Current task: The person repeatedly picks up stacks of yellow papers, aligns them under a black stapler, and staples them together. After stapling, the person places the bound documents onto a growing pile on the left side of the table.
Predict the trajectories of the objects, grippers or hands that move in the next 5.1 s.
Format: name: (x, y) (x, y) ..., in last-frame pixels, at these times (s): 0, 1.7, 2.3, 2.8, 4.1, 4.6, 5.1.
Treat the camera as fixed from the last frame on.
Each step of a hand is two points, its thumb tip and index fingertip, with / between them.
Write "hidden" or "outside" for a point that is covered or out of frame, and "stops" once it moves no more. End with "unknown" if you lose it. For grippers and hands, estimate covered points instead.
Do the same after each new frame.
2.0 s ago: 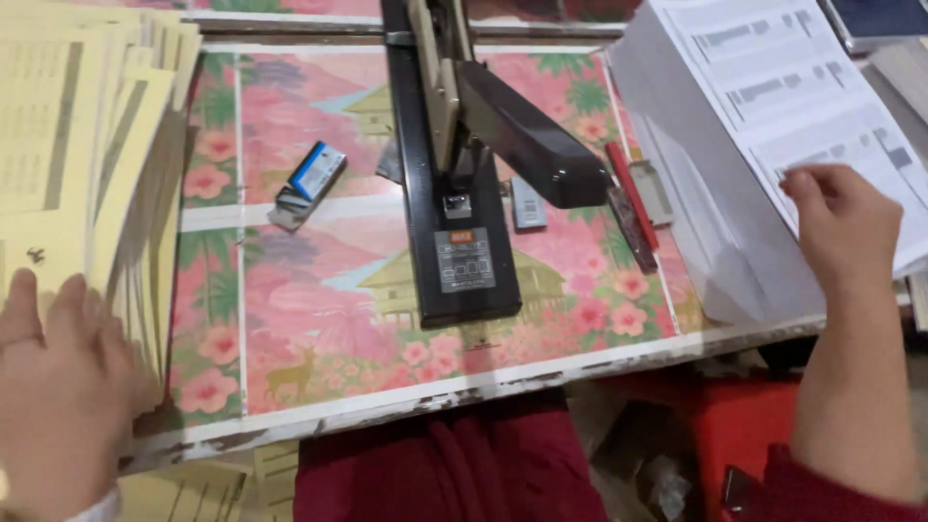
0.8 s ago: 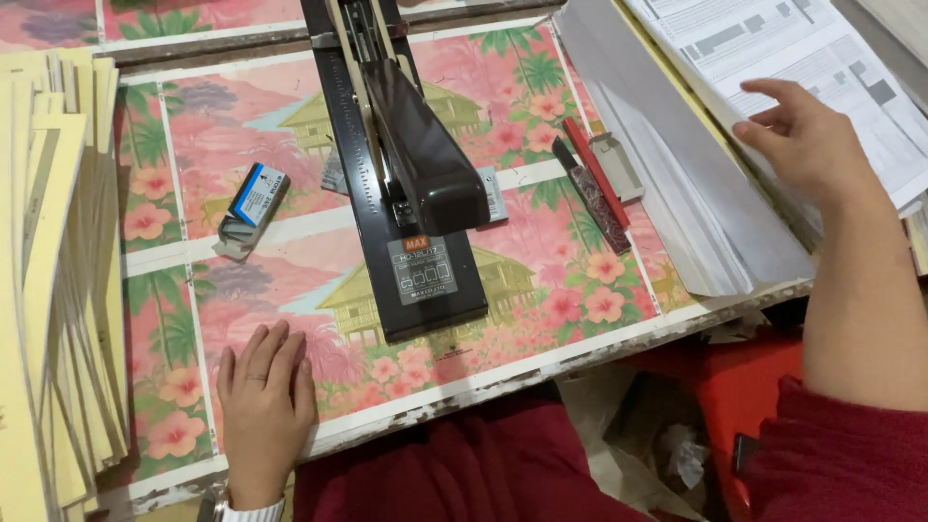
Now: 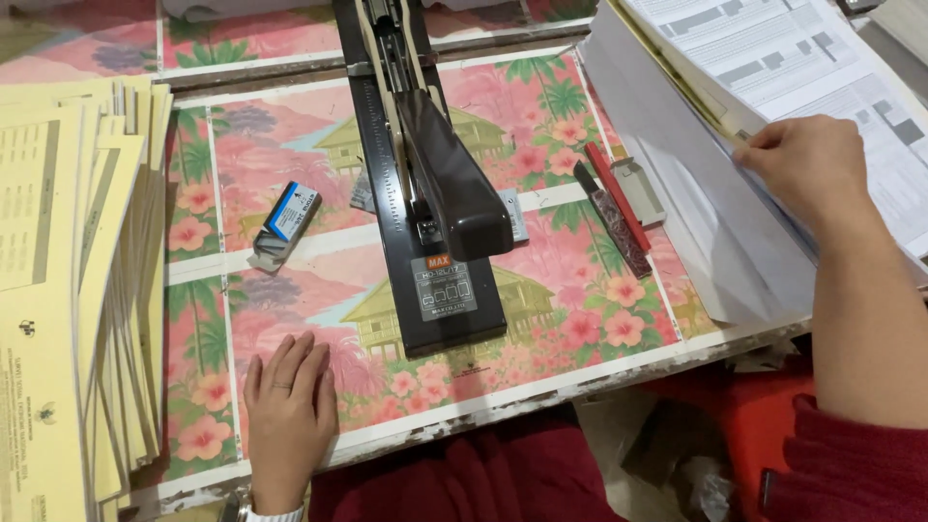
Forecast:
yellow-covered paper set with white pages: (790, 94) (749, 263) (683, 231) (628, 272) (446, 227) (456, 221) (431, 229)
black heavy-duty stapler: (425, 188) (425, 188) (425, 188) (425, 188) (425, 188) (425, 188) (369, 166)
left hand: (324, 373)/(326, 349) (588, 289)/(599, 237) (498, 306)/(491, 274) (405, 368)/(409, 330) (363, 277)/(367, 263) (367, 272)/(371, 256) (370, 263)/(367, 254)
right hand: (741, 153)/(749, 160) (862, 272)/(874, 301) (762, 306)/(783, 267) (730, 284)/(743, 262) (554, 248)/(546, 249) (571, 217)/(583, 202) (335, 240)/(349, 164)

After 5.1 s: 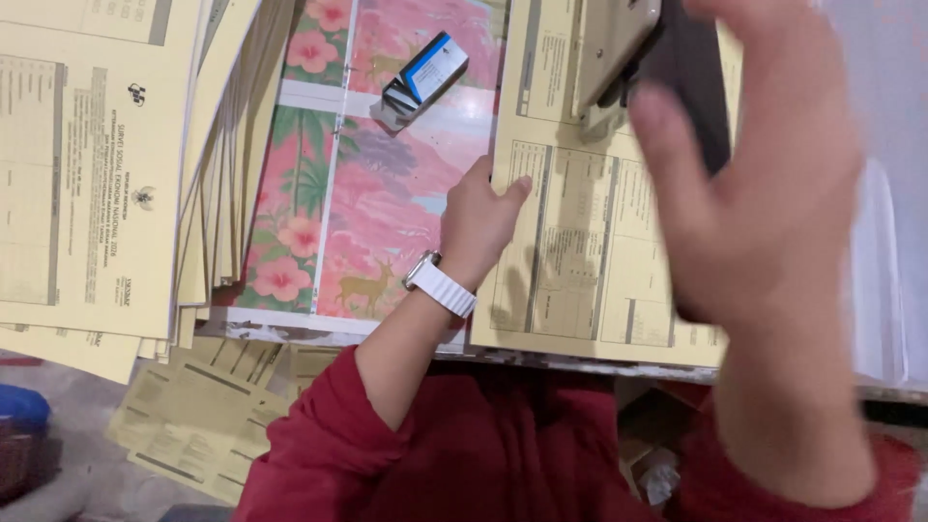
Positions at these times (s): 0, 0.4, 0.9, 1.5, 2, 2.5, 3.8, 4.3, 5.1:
yellow-covered paper set with white pages: (609, 167) (633, 146) (544, 131) (531, 124) (333, 67) (156, 46) stops
black heavy-duty stapler: (638, 65) (619, 48) (635, 53) (619, 73) stops
left hand: (527, 179)/(514, 166) (502, 181)/(497, 158) (403, 169)/(399, 147) (383, 354)/(392, 277) (9, 295)/(17, 295) outside (441, 288)/(449, 273) (435, 288)/(444, 273) (864, 438)/(863, 337)
right hand: (621, 154)/(683, 57) (691, 59)/outside (740, 42)/outside (809, 22)/outside (709, 273)/(704, 265) (771, 300)/(761, 287) outside outside outside

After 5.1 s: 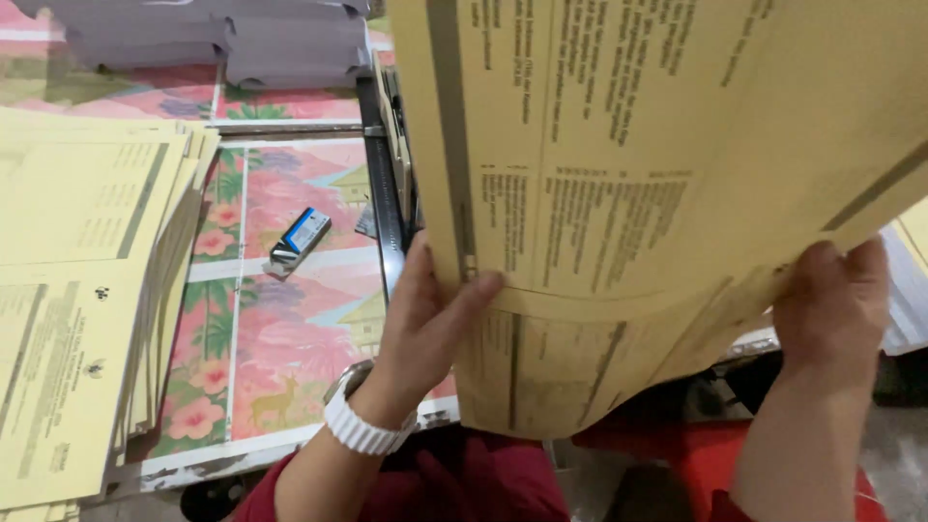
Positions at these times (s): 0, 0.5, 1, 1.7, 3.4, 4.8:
yellow-covered paper set with white pages: (631, 246) (466, 236) (482, 249) (340, 343) (455, 243) (374, 264)
black heavy-duty stapler: (392, 174) (392, 174) (392, 174) (392, 174) (409, 178) (410, 180)
left hand: (488, 276)/(469, 235) (309, 287)/(273, 260) (333, 330)/(320, 306) (231, 408)/(226, 379) (374, 268)/(368, 262) (279, 304)/(279, 295)
right hand: (816, 246)/(841, 228) (613, 268)/(616, 229) (594, 306)/(594, 274) (442, 333)/(433, 328) (383, 132)/(382, 109) (385, 251)/(376, 223)

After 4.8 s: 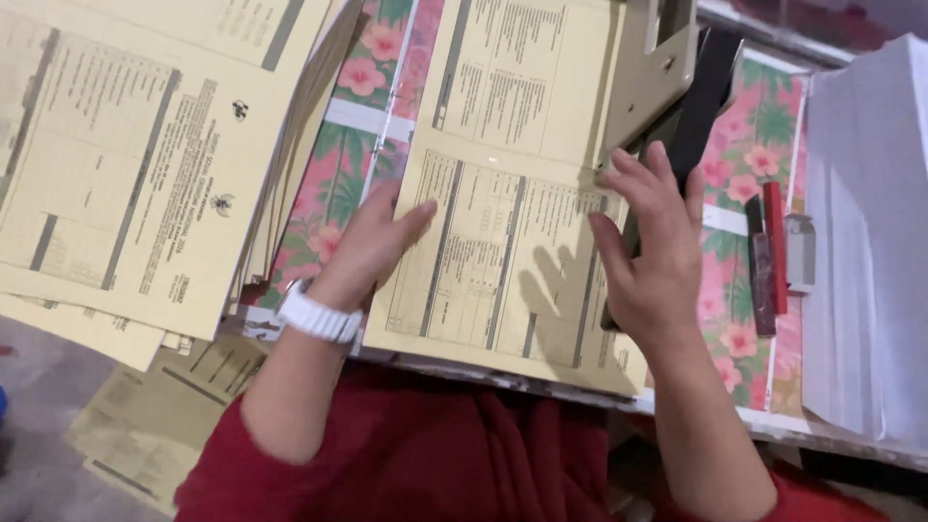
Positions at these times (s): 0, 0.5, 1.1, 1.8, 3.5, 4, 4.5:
yellow-covered paper set with white pages: (522, 174) (506, 171) (69, 83) (114, 113) stops
black heavy-duty stapler: (660, 109) (656, 135) stops
left hand: (434, 210)/(428, 189) (393, 305)/(402, 291) outside (477, 304)/(490, 280) (466, 307)/(480, 286) outside/(847, 388) (600, 367)/(580, 298)
right hand: (604, 216)/(616, 175) (756, 229)/(779, 200) (660, 305)/(665, 284) outside outside unknown

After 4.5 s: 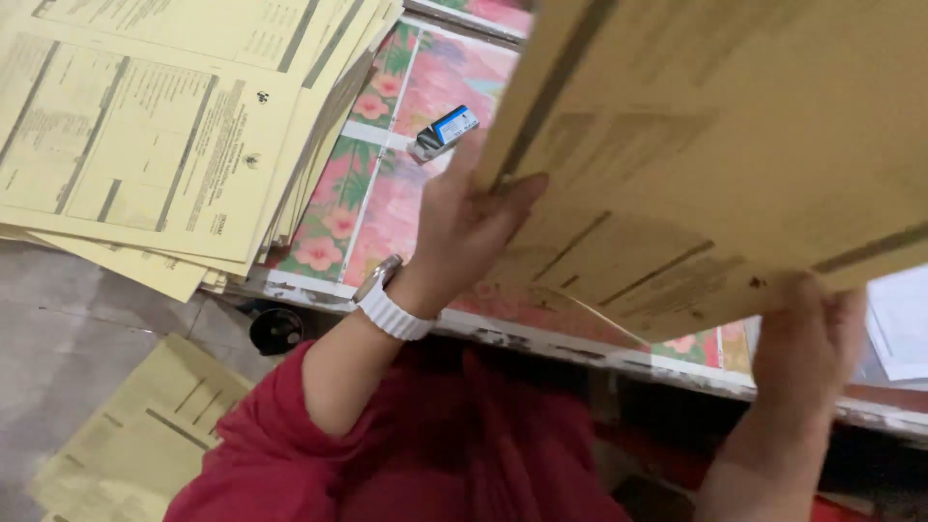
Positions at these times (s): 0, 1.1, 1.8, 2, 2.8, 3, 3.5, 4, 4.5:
yellow-covered paper set with white pages: (696, 181) (404, 239) (590, 196) (592, 197) (586, 190) (602, 198) (530, 183) (495, 178) (501, 163)
black heavy-duty stapler: (583, 120) (583, 120) (583, 120) (583, 120) (591, 92) (591, 102) (593, 93) (593, 98) (600, 116)
left hand: (540, 181)/(524, 141) (303, 261)/(302, 239) (519, 179)/(516, 174) (519, 179)/(515, 174) (515, 178)/(511, 177) (511, 175)/(511, 173) (443, 160)/(443, 149) (427, 162)/(414, 154) (436, 286)/(430, 287)
right hand: (809, 272)/(838, 248) (529, 259)/(518, 271) (675, 237)/(666, 242) (676, 241)/(668, 239) (617, 31)/outside (545, 140)/(583, 93) (604, 28)/outside (550, 139)/(563, 95) (781, 26)/outside

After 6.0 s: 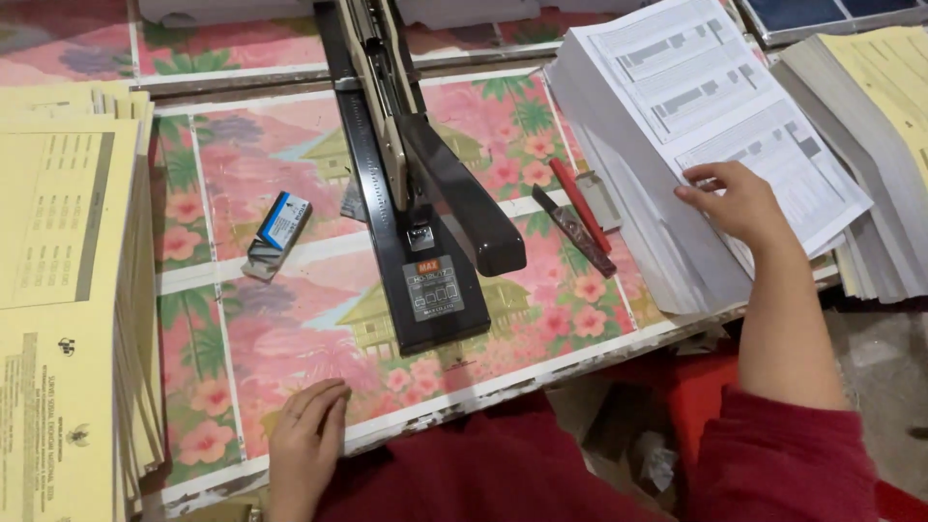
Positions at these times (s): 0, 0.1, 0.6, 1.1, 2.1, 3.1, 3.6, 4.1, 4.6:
yellow-covered paper set with white pages: (725, 123) (725, 127) (730, 119) (751, 123) (749, 125) (742, 136) (746, 127) (740, 136) (748, 126)
left hand: (341, 400)/(346, 388) (343, 398)/(347, 387) (338, 394)/(344, 385) (338, 389)/(344, 382) (203, 365)/(175, 353) (108, 387)/(41, 374) (108, 382)/(51, 372) (116, 383)/(49, 371) (106, 384)/(44, 371)
right hand: (678, 188)/(685, 175) (685, 189)/(689, 179) (708, 184)/(691, 156) (684, 177)/(688, 176) (700, 182)/(681, 159) (671, 165)/(680, 179) (678, 165)/(682, 166) stops

